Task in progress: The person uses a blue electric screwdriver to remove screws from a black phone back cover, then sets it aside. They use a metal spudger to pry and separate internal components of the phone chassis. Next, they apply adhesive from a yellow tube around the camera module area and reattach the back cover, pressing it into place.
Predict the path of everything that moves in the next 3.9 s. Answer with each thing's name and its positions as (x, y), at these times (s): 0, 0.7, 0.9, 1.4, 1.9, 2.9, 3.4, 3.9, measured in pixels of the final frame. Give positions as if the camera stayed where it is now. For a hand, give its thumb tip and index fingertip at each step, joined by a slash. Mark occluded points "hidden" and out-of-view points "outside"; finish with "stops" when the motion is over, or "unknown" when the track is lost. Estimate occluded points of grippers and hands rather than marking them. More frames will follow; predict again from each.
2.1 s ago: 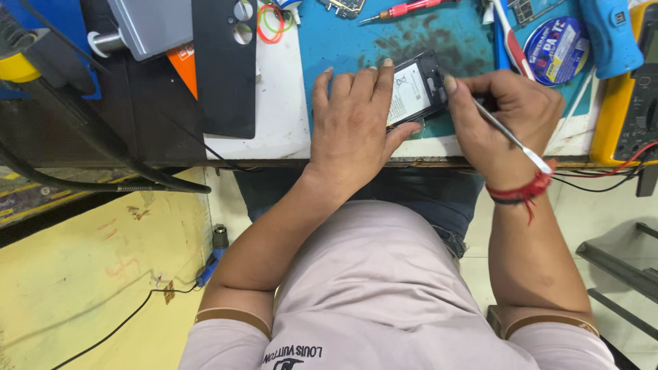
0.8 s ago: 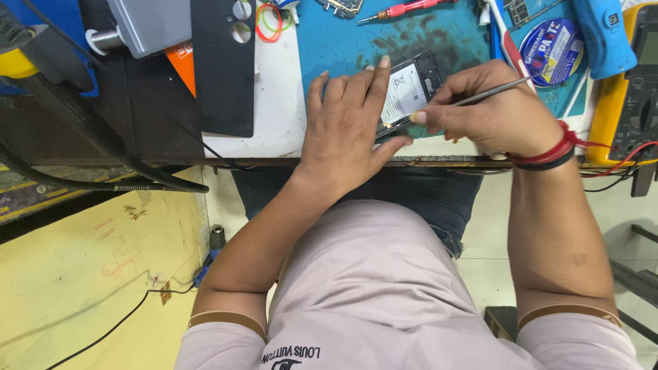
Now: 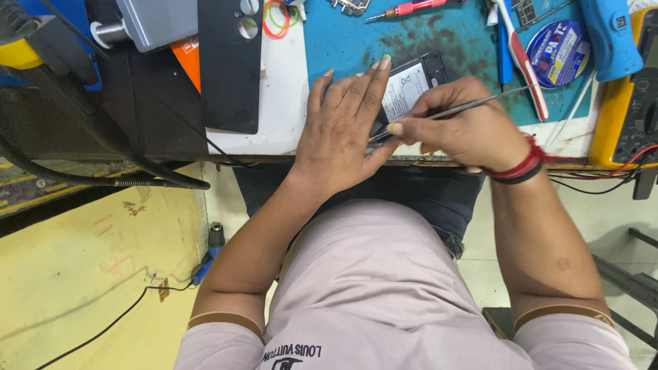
black phone chassis: (393, 100) (394, 99) (394, 103) (407, 98) (404, 99) (404, 99) (402, 105) (405, 100)
metal spudger: (450, 111) (429, 133) (431, 137) (521, 156) (542, 150) (539, 30) stops
left hand: (396, 142)/(382, 60) (388, 150)/(371, 61) (380, 153)/(351, 64) (367, 137)/(368, 74) (361, 161)/(352, 127) (353, 120)/(341, 125) stops
right hand: (394, 130)/(401, 133) (375, 143)/(381, 147) (374, 138)/(377, 143) (471, 127)/(471, 126) (496, 110)/(493, 110) (597, 47)/(606, 31) unknown

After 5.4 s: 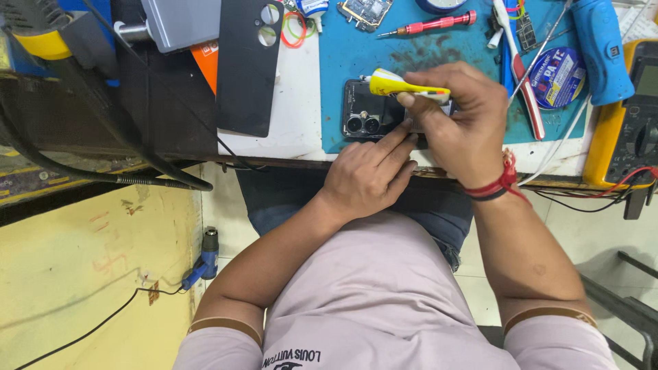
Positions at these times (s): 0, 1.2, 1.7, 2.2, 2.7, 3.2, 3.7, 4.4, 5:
yellow adhesive tube: (406, 87) (403, 77) (457, 82) (456, 142) (446, 164) (442, 165) (442, 165) (434, 175) (434, 193)
left hand: (411, 162)/(413, 138) (411, 162)/(411, 140) (401, 161)/(400, 140) (403, 161)/(386, 119) (386, 171)/(367, 149) (376, 159)/(360, 142) (379, 170)/(382, 158) (372, 164)/(358, 163) (381, 185)/(366, 195)
right hand: (406, 99)/(411, 81) (408, 81)/(411, 68) (457, 85)/(461, 73) (474, 146)/(469, 131) (453, 170)/(453, 153) (450, 174)/(453, 157) (455, 173)/(453, 154) (442, 185)/(441, 171) (437, 198)/(439, 181)

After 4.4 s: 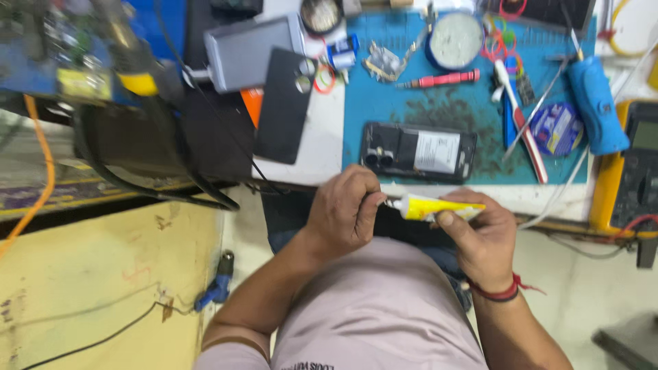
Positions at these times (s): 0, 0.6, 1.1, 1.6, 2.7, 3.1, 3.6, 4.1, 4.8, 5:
black phone chassis: (418, 151) (418, 151) (418, 151) (397, 158) (405, 151) stops
yellow adhesive tube: (437, 208) (437, 224) (482, 201) (386, 129) (410, 116) (440, 120) (489, 129) (505, 145) (496, 182) (493, 190)
left hand: (383, 193)/(371, 192) (390, 212)/(377, 221) (392, 213)/(389, 217) (431, 240)/(413, 225) (428, 231)/(411, 215) (427, 228)/(410, 214) (431, 226)/(412, 211) (430, 224)/(411, 211) (431, 220)/(411, 207) (433, 219)/(413, 207)
right hand: (444, 218)/(444, 206) (440, 231)/(443, 216) (480, 209)/(489, 195) (387, 134)/(390, 118) (406, 116)/(417, 109) (442, 120)/(449, 114) (487, 127)/(496, 121) (504, 143)/(516, 145) (495, 182)/(505, 182) (490, 190)/(501, 190)

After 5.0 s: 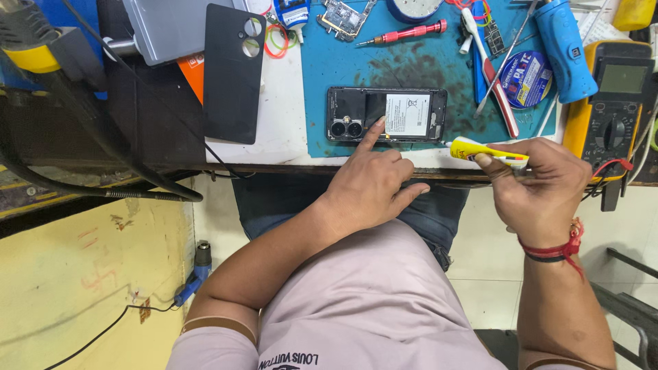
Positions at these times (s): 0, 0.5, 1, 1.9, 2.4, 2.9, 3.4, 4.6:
black phone chassis: (387, 115) (410, 117) (410, 117) (372, 122) (387, 111) (390, 118) (389, 116) (382, 116)
yellow adhesive tube: (486, 153) (528, 152) (514, 143) (358, 108) (341, 126) (340, 152) (351, 156) (450, 154)
left hand: (425, 191)/(404, 180) (458, 343)/(465, 333) (456, 339)/(453, 326) (352, 158)/(298, 90) (351, 155)/(288, 85) (340, 156)/(298, 88) (339, 159)/(328, 112) (343, 147)/(327, 111)
right hand: (483, 154)/(494, 153) (530, 160)/(532, 156) (524, 155)/(521, 147) (354, 110)/(363, 99) (357, 139)/(345, 123) (358, 166)/(342, 150) (366, 168)/(354, 154) (450, 159)/(457, 148)

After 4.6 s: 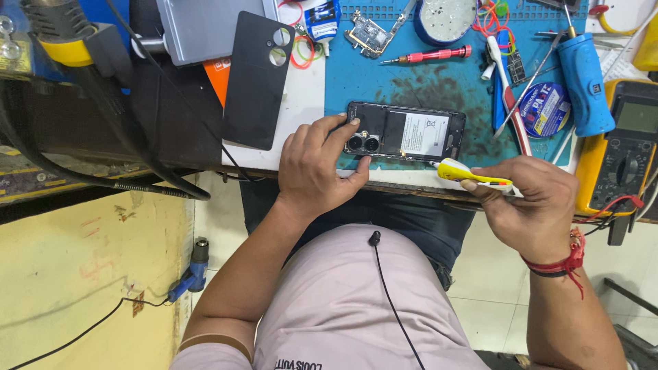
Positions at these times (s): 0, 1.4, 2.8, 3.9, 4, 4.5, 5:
yellow adhesive tube: (471, 176) (514, 106) (486, 64) stops
black phone back cover: (257, 80) (257, 80) (412, 156) (403, 134) stops
left hand: (364, 160)/(353, 124) (355, 155)/(335, 115) (386, 171)/(403, 180) (361, 164)/(363, 94) (358, 161)/(362, 93) (361, 160)/(363, 90) (362, 161)/(366, 100)
right hand: (470, 180)/(478, 171) (513, 108)/(528, 103) (394, 199)/(432, 144) (408, 172)/(397, 133) (401, 169)/(394, 131) (379, 161)/(378, 117) (424, 164)/(421, 124)

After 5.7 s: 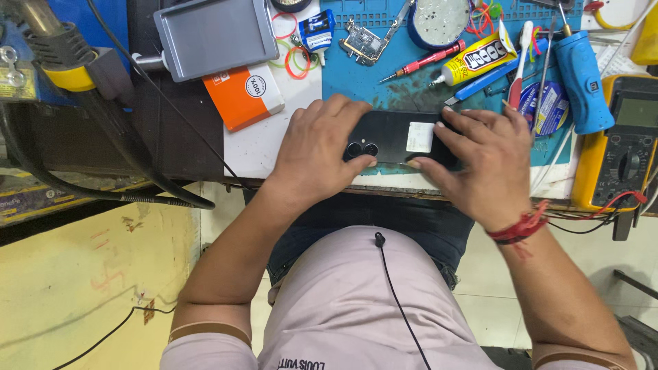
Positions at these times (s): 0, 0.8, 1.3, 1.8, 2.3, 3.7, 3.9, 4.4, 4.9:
black phone chassis: (401, 139) (413, 140) (413, 142) (408, 145) (407, 146) (402, 157) stops
black phone back cover: (401, 137) (413, 138) (413, 139) (408, 143) (407, 144) (402, 155) stops
green smartphone: hidden hidden hidden hidden hidden hidden outside (413, 146) (413, 147)
bunch of red rubber bands: (480, 20) (480, 20) (480, 20) (480, 20) (480, 20) (548, 79) (532, 111) (485, 118) (490, 114)
left hand: (370, 162)/(367, 108) (383, 167)/(373, 118) (416, 193)/(408, 113) (421, 216)/(420, 130) (414, 208)/(424, 132) outside outside (406, 155)/(406, 111) (393, 155)/(404, 112)
right hand: (418, 166)/(437, 127) (429, 166)/(454, 125) (437, 182)/(467, 142) (405, 199)/(441, 131) (403, 209)/(440, 130) (556, 87)/(551, 91) (534, 117)/(532, 115) (484, 125)/(486, 122) (487, 117)/(496, 117)

